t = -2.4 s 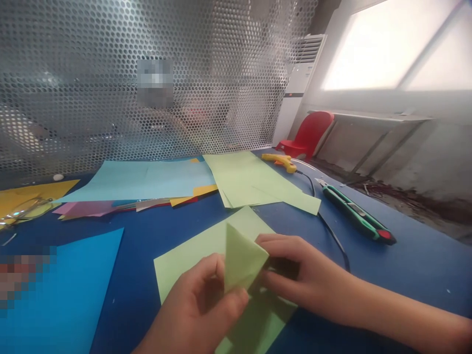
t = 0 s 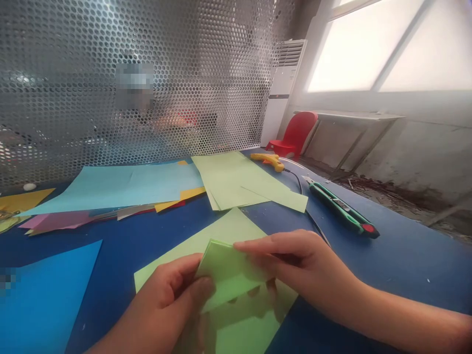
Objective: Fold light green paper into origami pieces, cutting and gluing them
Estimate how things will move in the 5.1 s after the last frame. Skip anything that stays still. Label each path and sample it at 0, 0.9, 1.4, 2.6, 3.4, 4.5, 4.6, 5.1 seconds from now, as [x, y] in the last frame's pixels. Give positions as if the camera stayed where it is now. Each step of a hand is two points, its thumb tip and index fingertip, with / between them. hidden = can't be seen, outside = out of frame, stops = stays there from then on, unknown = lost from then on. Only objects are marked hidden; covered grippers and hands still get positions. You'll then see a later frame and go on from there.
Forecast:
folded light green origami piece: [229, 275] [223, 287] [221, 282] [226, 289] [226, 287] [233, 298] [233, 299] [233, 308]
left hand: [234, 279]/[233, 265] [258, 298]/[250, 275] [223, 278]/[234, 261] [254, 309]/[248, 284] [238, 281]/[241, 297] [243, 301]/[209, 331] [237, 292]/[207, 325] [233, 295]/[203, 330]
right hand: [241, 261]/[222, 253] [250, 282]/[226, 291] [260, 279]/[219, 291] [236, 280]/[242, 272] [237, 276]/[232, 260] [222, 298]/[277, 300] [225, 291]/[282, 294] [223, 293]/[280, 300]

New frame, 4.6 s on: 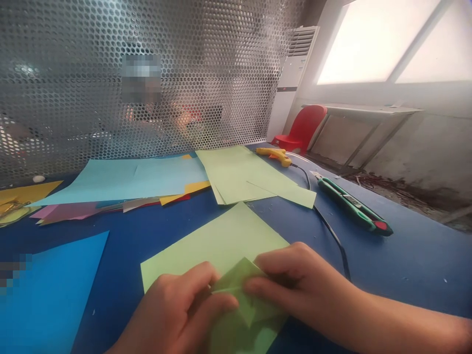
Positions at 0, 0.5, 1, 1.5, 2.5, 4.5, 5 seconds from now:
folded light green origami piece: [242, 293] [243, 303] [235, 279] [237, 277] [231, 270] [230, 274] [228, 277]
left hand: [247, 286]/[215, 318] [243, 289]/[211, 322] [247, 263]/[208, 304] [231, 273]/[210, 292] [221, 295]/[238, 291] [204, 299]/[225, 277] unknown
right hand: [234, 285]/[293, 290] [233, 287]/[291, 296] [237, 283]/[272, 297] [247, 288]/[224, 236] [262, 285]/[242, 284] [253, 277]/[241, 283] [260, 272]/[237, 277]

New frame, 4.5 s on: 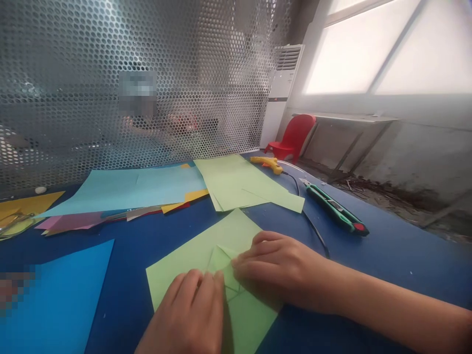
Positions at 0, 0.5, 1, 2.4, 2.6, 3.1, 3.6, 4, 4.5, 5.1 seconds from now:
folded light green origami piece: [228, 271] [226, 273] hidden [240, 290] [241, 288] [236, 284] [238, 276] [237, 276] [235, 280] [233, 281]
yellow hot glue gun: [267, 162] [267, 162] [267, 162] [268, 160] [268, 161] [285, 150] [283, 183] [266, 218] [260, 234] [262, 237]
right hand: [247, 271]/[237, 278] [252, 267]/[234, 273] [282, 230]/[266, 214] [266, 163]/[272, 158] [267, 164]/[273, 161] [280, 163]/[280, 164] [282, 198]/[278, 197] [279, 223]/[275, 223] [275, 231]/[272, 235] [260, 237]/[267, 232]

